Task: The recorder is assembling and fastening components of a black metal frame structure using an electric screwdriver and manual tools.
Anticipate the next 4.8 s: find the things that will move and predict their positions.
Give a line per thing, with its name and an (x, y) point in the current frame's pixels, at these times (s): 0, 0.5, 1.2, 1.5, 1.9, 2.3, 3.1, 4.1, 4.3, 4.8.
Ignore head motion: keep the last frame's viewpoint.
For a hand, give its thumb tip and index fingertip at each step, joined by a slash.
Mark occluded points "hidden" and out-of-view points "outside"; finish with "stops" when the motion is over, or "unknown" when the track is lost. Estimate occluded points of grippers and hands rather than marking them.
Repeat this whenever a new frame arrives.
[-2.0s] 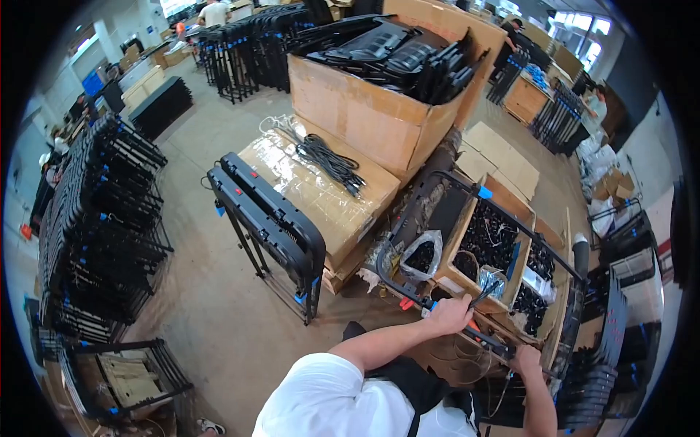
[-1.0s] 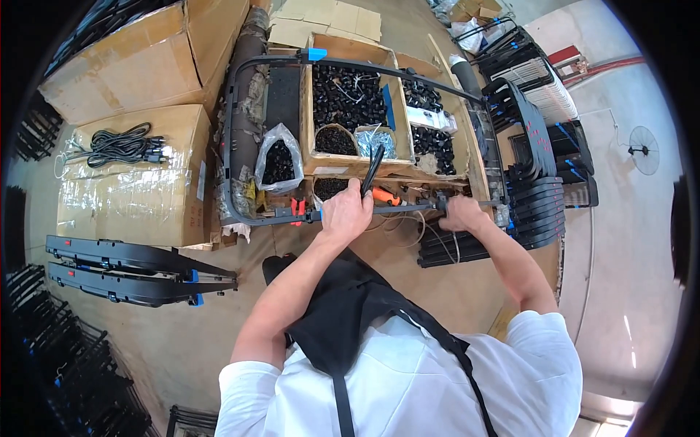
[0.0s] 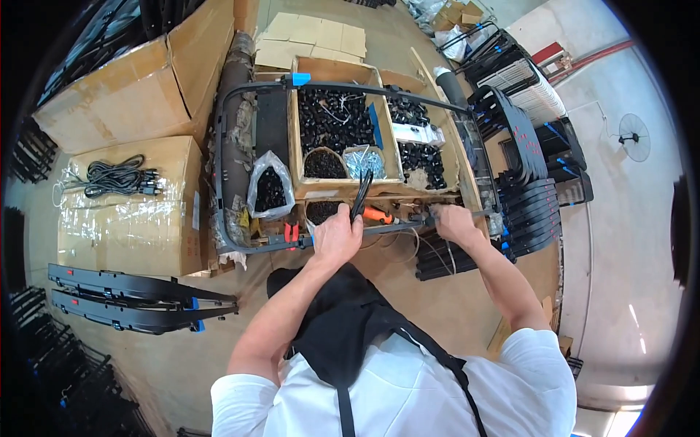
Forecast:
left hand: (358, 213)/(345, 212) (360, 215)/(347, 215) (359, 215)/(347, 214) (360, 217)/(348, 217) (369, 213)/(357, 211) (365, 214)/(354, 212) (366, 210)/(354, 207) (368, 207)/(356, 203) (365, 210)/(353, 203) (359, 203)/(350, 205)
right hand: (441, 220)/(441, 217) (449, 231)/(449, 228) (441, 222)/(441, 212) (426, 215)/(438, 212) (432, 213)/(441, 204) (426, 210)/(436, 204) (425, 205)/(434, 204) (430, 205)/(438, 209) (424, 205)/(430, 205) (420, 206)/(434, 202)

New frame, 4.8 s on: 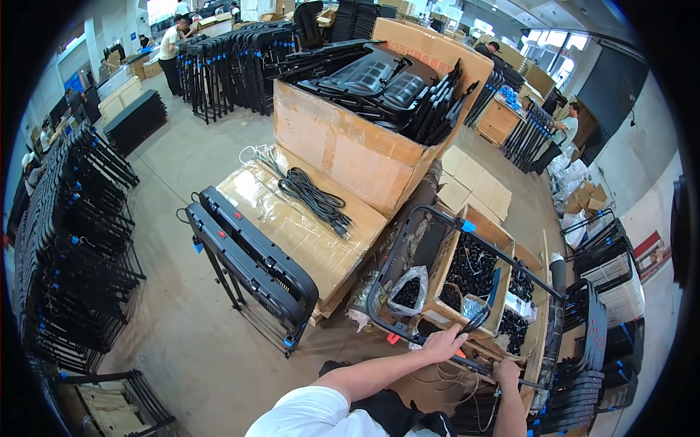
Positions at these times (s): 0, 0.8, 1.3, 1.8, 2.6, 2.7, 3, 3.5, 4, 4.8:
black bundled power cord: (472, 323) (457, 336) (456, 364) (466, 362) (412, 407) (400, 399) (388, 378) (376, 371) (378, 353) (371, 355)
left hand: (465, 336)/(456, 335) (458, 342)/(456, 355) (458, 384)/(452, 397) (436, 358)/(433, 338) (411, 380)/(409, 376) (400, 375)/(397, 372) (389, 362)/(385, 358) (379, 341)/(381, 347) (383, 338)/(387, 344) (379, 334)/(380, 342)
right hand: (494, 364)/(505, 366) (487, 294)/(481, 297) (508, 276)/(504, 277) (480, 368)/(470, 381) (415, 377)/(408, 384) (409, 371)/(401, 378) (396, 358)/(390, 363) (385, 354)/(381, 352) (384, 355)/(379, 359) (375, 351)/(368, 354)

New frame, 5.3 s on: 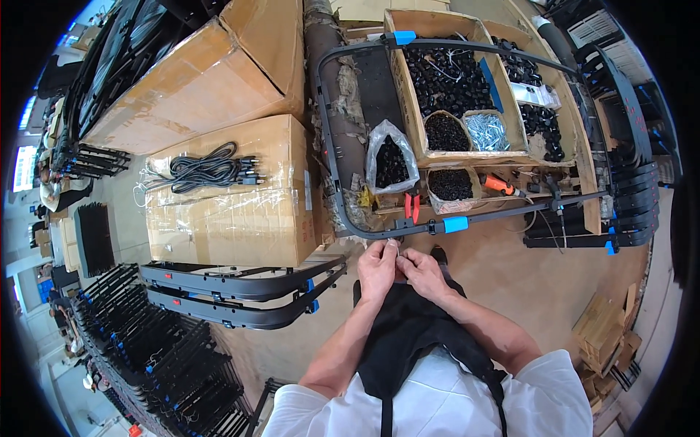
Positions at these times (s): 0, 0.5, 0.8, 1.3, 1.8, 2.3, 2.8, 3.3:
black bundled power cord: (396, 262) (382, 263) (379, 264) (396, 264) (389, 258) (385, 230) (388, 233) (381, 211)
left hand: (391, 241)/(397, 247) (367, 267)/(356, 265) (398, 281)/(397, 272) (394, 275)/(400, 281) (392, 281)/(398, 278) (381, 247)/(384, 247) (385, 236)/(392, 237) (386, 234)/(393, 236)
right hand: (399, 260)/(397, 263) (394, 251)/(389, 258) (391, 249)/(389, 259) (385, 226)/(395, 221) (376, 191)/(381, 205) (366, 150)/(364, 161) (374, 190)/(386, 199) (364, 160)/(370, 171)

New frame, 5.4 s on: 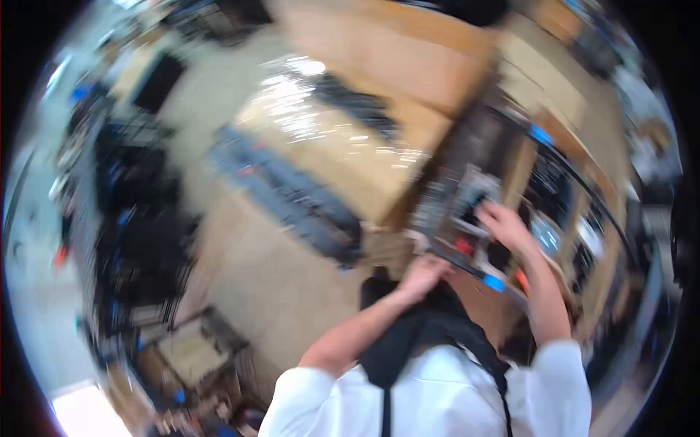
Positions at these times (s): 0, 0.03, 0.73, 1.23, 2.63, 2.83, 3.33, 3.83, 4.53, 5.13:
black bundled power cord: (457, 246) (455, 241) (441, 266) (445, 269) (432, 276) (422, 272) (424, 278) (422, 278) (436, 270) (437, 268)
left hand: (448, 263)/(449, 267) (450, 263)/(451, 267) (458, 252)/(460, 251) (451, 258)/(448, 262) (450, 268)/(450, 263) (441, 262)/(448, 256) (437, 269)/(442, 273) (437, 269)/(441, 273) (428, 276)/(432, 281) (425, 276)/(428, 282)
right hand: (481, 218)/(482, 222) (478, 222)/(481, 229) (452, 257)/(453, 257) (462, 279)/(458, 280) (453, 265)/(451, 259) (448, 266)/(440, 255) (446, 271)/(443, 263) (445, 273)/(440, 268) (438, 291)/(441, 282) (446, 259)/(445, 264)

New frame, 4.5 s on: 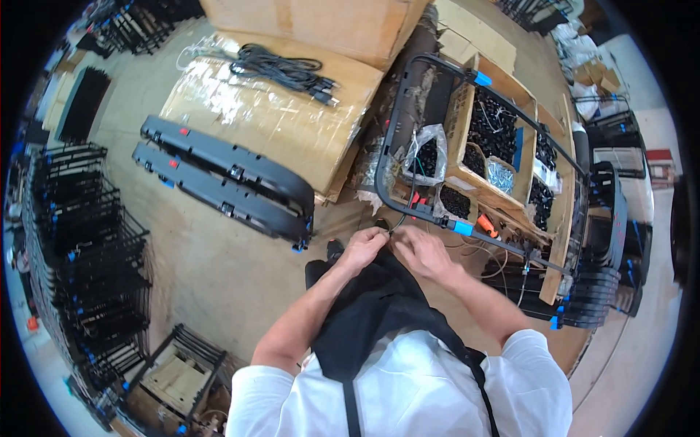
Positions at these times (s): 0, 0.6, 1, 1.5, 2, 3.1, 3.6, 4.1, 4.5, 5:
black bundled power cord: (394, 227) (404, 222) (431, 239) (445, 270) (423, 284) (444, 271) stops
red-handled pliers: (419, 200) (410, 210) (405, 261) (403, 254) (403, 258) (395, 245) (412, 262) (432, 226) (428, 210) (428, 210)
left hand: (385, 236)/(390, 241) (382, 238)/(386, 244) (392, 232)/(395, 237) (386, 228)/(389, 236) (385, 218)/(391, 223) (413, 185)/(398, 182) (415, 184)/(399, 181) (429, 184)/(420, 181) outside unknown
right hand: (401, 249)/(401, 239) (396, 217)/(397, 223) (400, 278)/(411, 252) (397, 274)/(407, 241) (390, 276)/(412, 241) (380, 257)/(406, 228) (393, 269)/(394, 261) (426, 215)/(423, 212) (417, 235)/(413, 235) (491, 259)/(483, 242)

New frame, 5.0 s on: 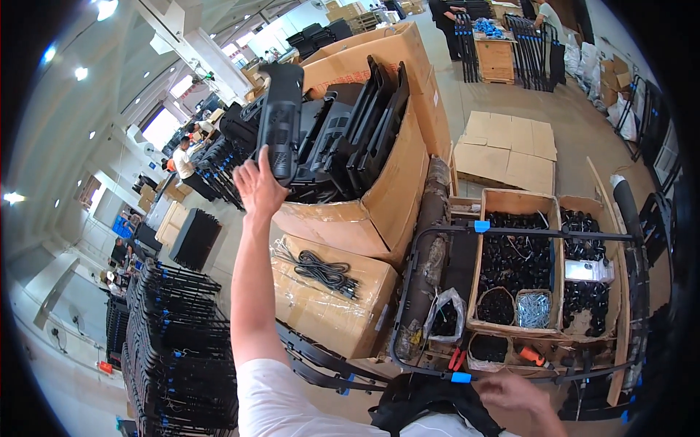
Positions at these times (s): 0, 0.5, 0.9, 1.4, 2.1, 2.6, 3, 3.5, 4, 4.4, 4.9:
black vented plastic cover: (280, 122) (439, 225) (443, 286) (436, 296) (418, 284) stops
orange electric screwdriver: (532, 356) (532, 356) (532, 356) (532, 356) (532, 356) (526, 357) (538, 353) (538, 397) (552, 405) (546, 356) (504, 346)
handful of small black screws: hidden hidden hidden hidden hidden hidden (478, 351) (482, 351) (485, 347) (474, 348) (457, 344)
left hand: (277, 186)/(265, 147) (332, 230)/(383, 230) (352, 204)/(348, 170) (416, 279)/(417, 269) (477, 355)/(490, 356) (485, 352)/(480, 351) (488, 346)/(486, 351) (492, 343)/(490, 350) (497, 338)/(497, 345) (478, 328)/(483, 336) (447, 326)/(458, 331)
right hand: (485, 398)/(484, 384) (500, 247)/(503, 190) (449, 302)/(448, 302) (430, 307)/(436, 306) (526, 406)/(521, 407) (517, 350)/(511, 354) (532, 352)/(529, 354) (527, 392)/(531, 384) (535, 404)/(551, 387) (529, 363)/(544, 338) (487, 356)/(494, 331)

